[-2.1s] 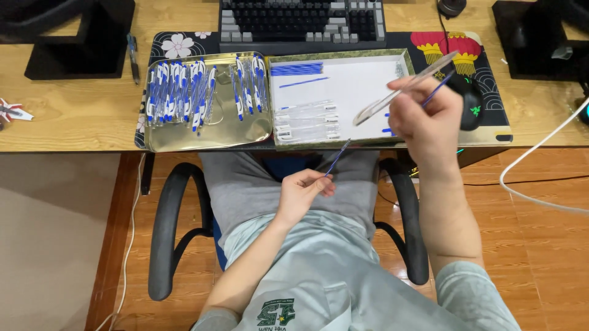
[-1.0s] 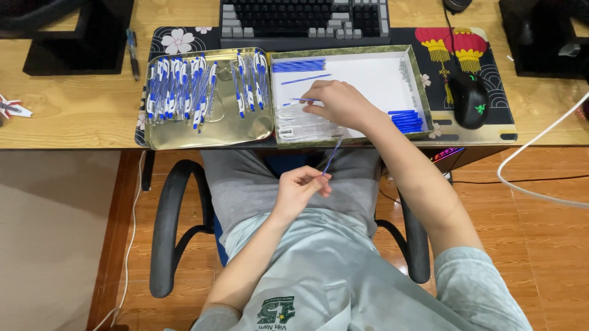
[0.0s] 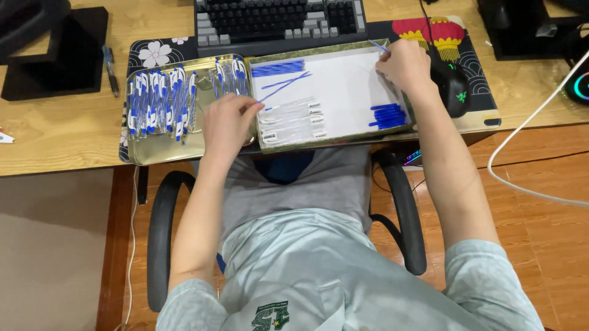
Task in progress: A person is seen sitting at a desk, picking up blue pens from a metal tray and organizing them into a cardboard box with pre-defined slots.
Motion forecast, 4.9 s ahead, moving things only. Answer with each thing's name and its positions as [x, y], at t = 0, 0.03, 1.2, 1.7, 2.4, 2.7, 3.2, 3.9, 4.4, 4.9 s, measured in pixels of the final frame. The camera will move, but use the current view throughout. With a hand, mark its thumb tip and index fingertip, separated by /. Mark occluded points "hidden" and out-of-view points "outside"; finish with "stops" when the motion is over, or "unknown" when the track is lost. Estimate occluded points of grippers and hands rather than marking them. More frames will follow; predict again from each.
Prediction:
blue ink refill: [381, 48] [381, 49] [440, 69] [455, 60] [460, 67] [461, 64] [458, 66] [456, 67] [455, 67] [453, 72]
black computer mouse: [452, 89] [452, 89] [449, 76] [463, 65] [469, 69] [470, 70] [468, 70] [466, 72] [466, 71] [467, 78]
left hand: [264, 106]/[258, 106] [263, 103]/[258, 103] [257, 81]/[265, 80] [313, 89]/[326, 89] [310, 82]/[314, 91] [342, 77]/[347, 82] [364, 82]/[365, 87] [373, 74]/[381, 81] [376, 77]/[383, 81] [370, 79]/[378, 87]
right hand: [384, 64]/[387, 69] [383, 64]/[385, 68] [437, 73]/[448, 57] [451, 62]/[460, 47] [454, 70]/[469, 55] [451, 69]/[472, 57] [448, 70]/[469, 54] [448, 71]/[464, 54] [446, 72]/[462, 54] [444, 75]/[456, 60]

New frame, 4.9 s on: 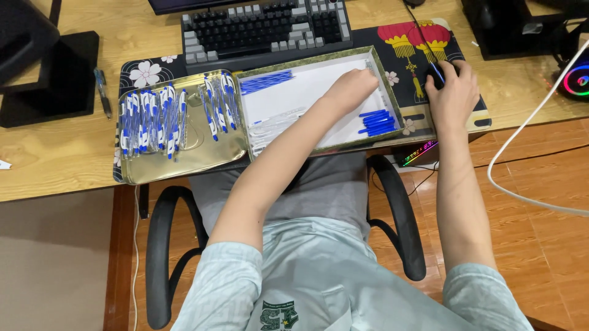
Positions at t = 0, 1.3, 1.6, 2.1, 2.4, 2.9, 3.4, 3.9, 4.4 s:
blue ink refill: [439, 74] [438, 73] [441, 69] [441, 69] [443, 69] [370, 140] [349, 154] [325, 193] [324, 184]
black computer mouse: [447, 83] [440, 84] [439, 83] [439, 84] [436, 92] stops
clear pen with white clip: hidden hidden hidden hidden [190, 92] [285, 161] [288, 169] [289, 168] [293, 170]
blue pen plunger: hidden hidden hidden hidden hidden hidden [254, 173] [260, 165] [269, 171]
left hand: [358, 85]/[366, 92] [251, 83]/[253, 82] [200, 101]/[204, 103] [199, 112]/[201, 101] [190, 109]/[185, 87] [284, 162]/[278, 138] [282, 169]/[282, 164] [283, 162]/[285, 156] [291, 172]/[291, 163]
right hand: [431, 79]/[441, 63] [430, 77]/[444, 59] [431, 74]/[450, 60] [432, 69]/[450, 58] [452, 58]/[458, 53] [347, 128]/[328, 131] [319, 146]/[313, 164] [293, 181]/[284, 179] [295, 175]/[292, 174]

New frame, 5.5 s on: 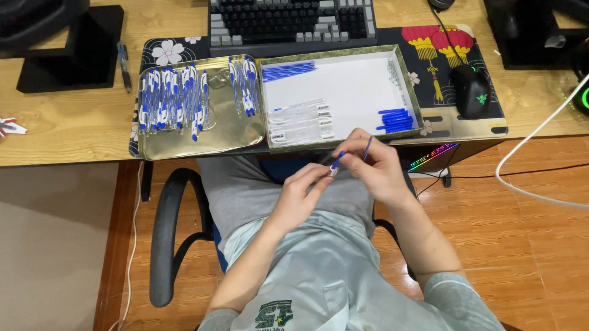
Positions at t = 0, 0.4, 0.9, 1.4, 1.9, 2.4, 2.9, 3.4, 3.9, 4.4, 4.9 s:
blue ink refill: [367, 149] [422, 114] [451, 92] [440, 87] [415, 119] [412, 130] [414, 129] [367, 170] [372, 142] [421, 89] [317, 117]
clear pen with white clip: [333, 168] [308, 166] [296, 166] [295, 167] [296, 167] [295, 167] [294, 166] [311, 166] [327, 149] [378, 66] [299, 114]
blue pen plunger: [340, 158] [399, 124] [432, 98] [429, 96] [399, 126] [395, 129] [393, 128] [393, 128] hidden hidden hidden
blue ink refill: hidden hidden hidden hidden hidden hidden hidden hidden hidden [321, 155] [330, 163]
left hand: [329, 177]/[334, 171] [309, 170]/[314, 160] [297, 164]/[297, 149] [294, 164]/[295, 148] [295, 164]/[296, 148] [294, 164]/[296, 148] [294, 163]/[295, 151] [294, 162]/[289, 147] [298, 162]/[304, 158] [310, 171]/[319, 173] [316, 176]/[323, 178]
right hand: [339, 155]/[334, 152] [401, 117]/[395, 112] [434, 97]/[429, 94] [433, 97]/[428, 96] [403, 121]/[400, 117] [404, 133]/[399, 126] [408, 131]/[403, 125] [355, 164]/[346, 155] [330, 152]/[329, 144] [366, 80]/[358, 68] [313, 122]/[306, 110]

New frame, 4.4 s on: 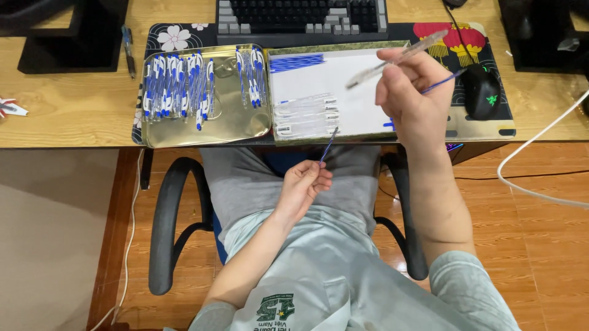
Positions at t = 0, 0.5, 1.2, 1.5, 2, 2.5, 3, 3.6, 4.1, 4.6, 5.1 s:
blue ink refill: [440, 84] [327, 110] [350, 97] [357, 105] [428, 28] [393, 41] [401, 35] [380, 41] [375, 49] [403, 42] [424, 52]
clear pen with white clip: [397, 59] [309, 106] [306, 98] stops
blue ink refill: [328, 149] [337, 157] [307, 133] [308, 132] [300, 125] [301, 124] [302, 119] [301, 71] [304, 66] [303, 67] hidden
left hand: [317, 165]/[325, 167] [322, 170]/[329, 172] [296, 154]/[304, 155] [295, 152]/[302, 154] [285, 149]/[287, 159] [284, 148]/[285, 161] [280, 141]/[282, 147] [269, 82]/[276, 78] [277, 71]/[283, 73] [270, 68]/[277, 67] [237, 70]/[234, 77]
right hand: [384, 72]/[375, 60] [322, 115]/[316, 103] [321, 105]/[311, 101] [320, 119]/[315, 112] [414, 44]/[413, 49] [399, 56]/[406, 58] [406, 50]/[409, 45] [382, 48]/[385, 46] [374, 56]/[375, 54] [398, 48]/[397, 55] [415, 55]/[418, 69]

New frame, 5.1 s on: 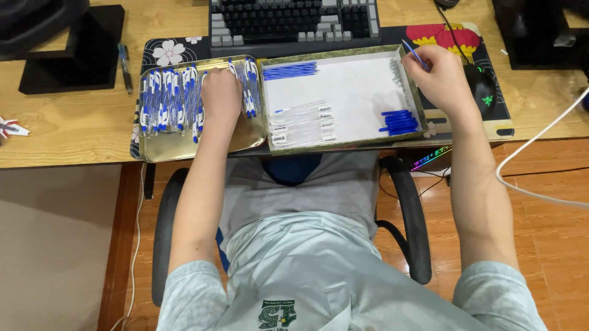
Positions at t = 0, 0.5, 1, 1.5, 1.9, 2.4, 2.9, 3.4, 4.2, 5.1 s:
blue ink refill: [416, 56] [418, 56] [373, 111] [367, 139] [358, 152] [350, 159] [380, 132] [370, 136] [414, 124] [411, 133]
clear pen with white clip: [236, 81] [235, 66] [317, 113] [325, 124] [316, 132] [312, 132] [322, 143] [336, 150] [324, 167] [300, 169]
blue pen plunger: hidden [244, 43] [334, 91] [334, 105] [299, 104] [293, 107] [314, 121] [343, 139] [400, 126] [400, 130]
left hand: [232, 80]/[229, 87] [235, 74]/[233, 72] [318, 121]/[315, 105] [318, 129]/[320, 114] [314, 129]/[313, 116] [311, 131]/[307, 120] [326, 144]/[325, 134] [343, 154]/[339, 141] [325, 171]/[327, 161] [298, 166]/[298, 152]
right hand: [408, 59]/[411, 73] [408, 57]/[416, 86] [360, 108]/[348, 109] [346, 132]/[335, 129] [335, 141]/[327, 136] [327, 143]/[320, 136] [363, 129]/[344, 126] [340, 143]/[338, 132] [405, 127]/[404, 122] [406, 139]/[405, 130]

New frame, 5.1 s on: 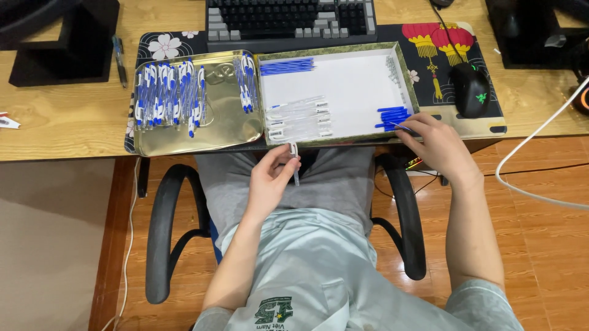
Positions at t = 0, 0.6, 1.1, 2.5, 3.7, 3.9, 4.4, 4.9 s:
blue ink refill: [405, 130] [351, 175] [357, 159] [393, 82] [302, 131] [302, 129] [299, 129] [324, 107]
clear pen with white clip: [294, 163] [311, 165] [317, 157] [362, 79] [296, 138] stops
blue ink refill: hidden hidden hidden [268, 135] [264, 129] [264, 129] [266, 129] [288, 134]
left hand: [293, 161]/[293, 147] [292, 159]/[293, 148] [286, 157]/[287, 154] [277, 156]/[283, 157] [271, 153]/[278, 155] [271, 154]/[278, 156] [272, 154]/[279, 156] [290, 160]/[293, 160]
right hand: [399, 135]/[399, 126] [345, 176]/[337, 167] [347, 164]/[338, 153] [363, 91]/[357, 85] [301, 135]/[300, 133] [300, 138]/[298, 134] [295, 140]/[295, 136] [296, 114]/[287, 109]

